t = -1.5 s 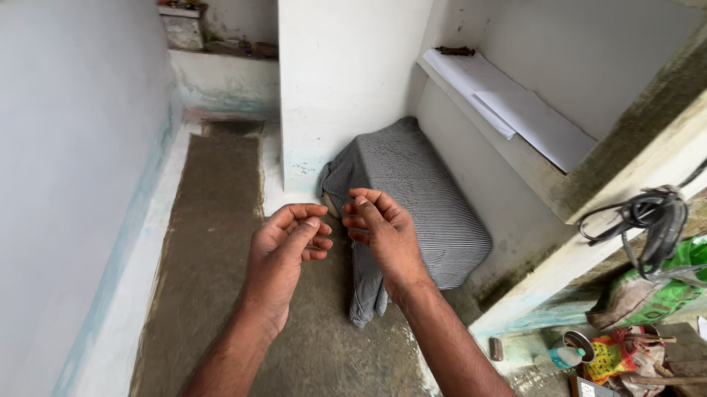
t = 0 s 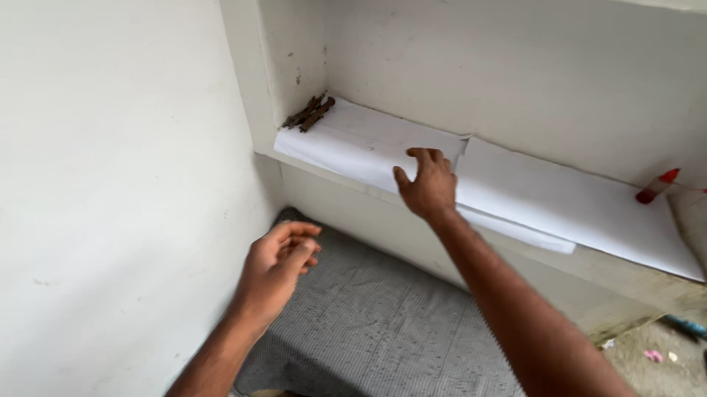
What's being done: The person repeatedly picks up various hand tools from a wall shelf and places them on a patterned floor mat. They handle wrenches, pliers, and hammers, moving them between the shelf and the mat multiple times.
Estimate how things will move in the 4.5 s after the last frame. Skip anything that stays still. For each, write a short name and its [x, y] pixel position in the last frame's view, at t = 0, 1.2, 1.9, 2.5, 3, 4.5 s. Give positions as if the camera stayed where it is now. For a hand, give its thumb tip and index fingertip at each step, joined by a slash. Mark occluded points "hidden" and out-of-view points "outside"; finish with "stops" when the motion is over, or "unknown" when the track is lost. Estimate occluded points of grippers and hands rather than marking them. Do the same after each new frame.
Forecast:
bunch of open-ended wrenches: [303, 114] [303, 114] [303, 114] [335, 140] [331, 156] [352, 169]
rusty chisel: [317, 114] [317, 114] [317, 114] [317, 114] [353, 143] [354, 160]
left hand: [310, 247]/[319, 239] [355, 182]/[359, 174] [353, 184]/[359, 180] [354, 178]/[361, 160] [362, 173]/[362, 156] [362, 180]/[370, 176]
right hand: [398, 177]/[412, 160] [397, 193]/[408, 185] [368, 180]/[373, 175] [369, 177]/[374, 174] [370, 178]/[374, 176] [367, 169]/[381, 188]

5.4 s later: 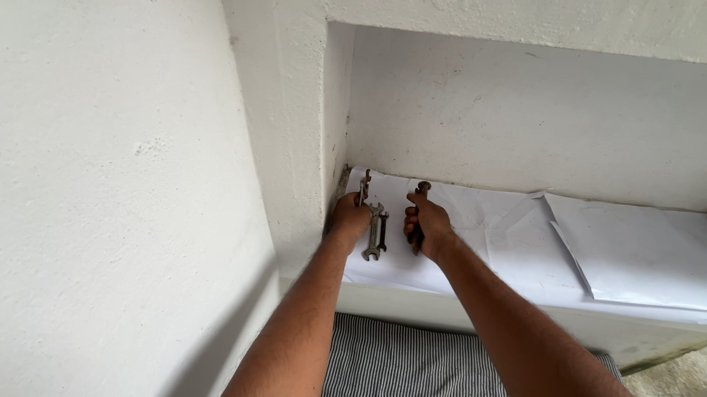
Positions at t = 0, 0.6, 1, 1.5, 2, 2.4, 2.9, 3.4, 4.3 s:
bunch of open-ended wrenches: [368, 216] [374, 215] [372, 221] [377, 235] [380, 210] [459, 255] [521, 226] [545, 205] [540, 198]
rusty chisel: [420, 217] [401, 223] [402, 229] [427, 234] [476, 254] [527, 268] [593, 187] [604, 181] [596, 180]
small dark wrench: [382, 232] [387, 235] [385, 237] [417, 229] [461, 237] [503, 250] hidden hidden hidden
small red-capped bottle: hidden outside outside outside outside outside outside outside [697, 151]
left hand: [365, 212]/[372, 204] [362, 193]/[377, 202] [363, 208]/[376, 209] [383, 239]/[371, 237] [383, 219]/[379, 221] [468, 235]/[486, 235] [552, 194]/[540, 210] [559, 181]/[555, 195] [552, 174]/[551, 184]
right hand: [409, 195]/[406, 202] [383, 229]/[397, 235] [381, 232]/[394, 237] [414, 218]/[415, 225] [456, 223]/[462, 243] [501, 244]/[495, 253] [558, 211]/[561, 173] [576, 209]/[574, 163] [632, 178]/[654, 181]

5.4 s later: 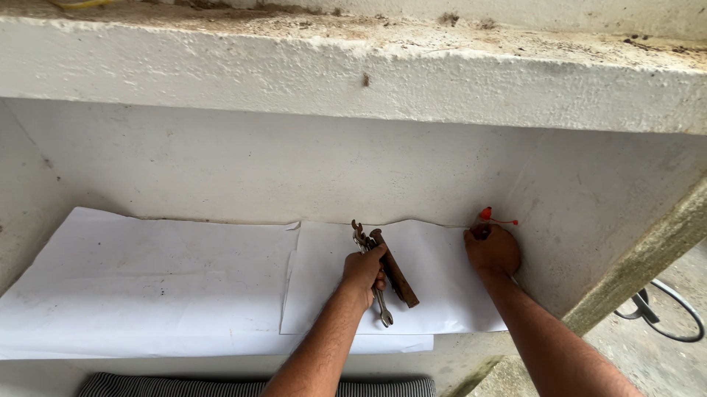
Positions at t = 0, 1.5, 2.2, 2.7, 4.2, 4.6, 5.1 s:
bunch of open-ended wrenches: [372, 273] [371, 265] [373, 271] [362, 387] outside outside outside
rusty chisel: [394, 268] [392, 261] [395, 266] [400, 388] outside hidden hidden
small red-capped bottle: [482, 224] [484, 229] [488, 237] [488, 237] hidden hidden hidden
left hand: [383, 246]/[382, 259] [382, 239]/[378, 252] [385, 243]/[384, 256] [395, 358]/[389, 386] outside outside unknown
right hand: [466, 233]/[476, 235] [461, 237]/[494, 242] [438, 248]/[459, 238] [388, 392]/outside unknown

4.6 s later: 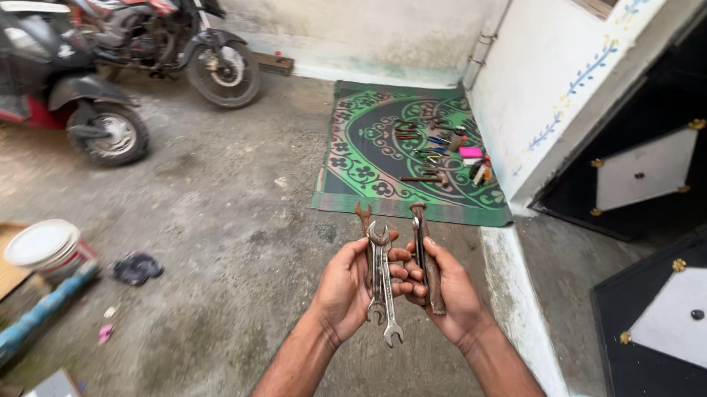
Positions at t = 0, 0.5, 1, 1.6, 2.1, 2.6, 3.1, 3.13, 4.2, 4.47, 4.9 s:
bunch of open-ended wrenches: [379, 277] [402, 152] [391, 81] [377, 36] [383, 8] outside outside outside [400, 77] [394, 101] [390, 117]
rusty chisel: [429, 260] [435, 125] [410, 56] [388, 8] outside outside outside outside [412, 62] [404, 89] [397, 108]
small dark wrench: [418, 243] [425, 132] hidden hidden hidden hidden hidden hidden hidden hidden hidden
left hand: [358, 240]/[396, 239] [400, 128]/[412, 130] [387, 67]/[397, 65] [379, 20]/[387, 23] outside/[386, 5] outside outside outside [405, 75]/[404, 79] [398, 100]/[399, 101] [391, 116]/[394, 113]
right hand: [432, 245]/[413, 255] [430, 129]/[418, 140] [407, 68]/[398, 76] [386, 21]/[382, 27] [388, 2]/[386, 5] outside outside outside [407, 75]/[408, 79] [399, 100]/[400, 103] [395, 119]/[397, 121]

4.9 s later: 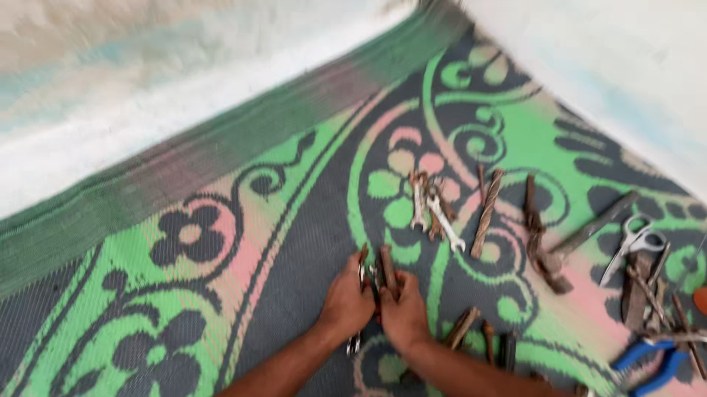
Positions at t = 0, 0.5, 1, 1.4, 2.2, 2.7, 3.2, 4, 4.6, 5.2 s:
bunch of open-ended wrenches: [360, 296] [338, 293] outside outside outside outside outside outside outside outside
rusty chisel: [389, 278] [397, 319] outside outside outside outside stops
left hand: [364, 291]/[358, 255] [377, 288]/[347, 305] outside outside outside outside outside outside outside outside
right hand: [387, 290]/[393, 281] [398, 316]/[381, 321] outside outside outside outside outside outside outside outside

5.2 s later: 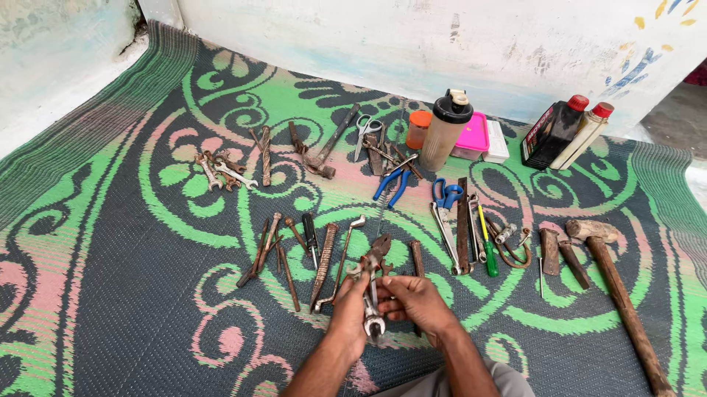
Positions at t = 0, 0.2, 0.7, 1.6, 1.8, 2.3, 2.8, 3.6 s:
bunch of open-ended wrenches: [371, 298] [365, 302] [365, 307] [371, 310] [366, 307] [370, 313] [343, 303] [327, 310]
left hand: [365, 275]/[376, 273] [367, 294]/[369, 279] [369, 306]/[374, 280] [374, 303]/[374, 283] [373, 297]/[373, 280] [379, 300]/[379, 286] [353, 293]/[354, 280] [314, 287]/[335, 280]
right hand: [389, 280]/[381, 283] [406, 297]/[412, 284] [418, 296]/[422, 276] [391, 273]/[398, 272] [388, 270]/[394, 270] [380, 276]/[381, 279] [388, 291]/[399, 280] [381, 281]/[380, 288]

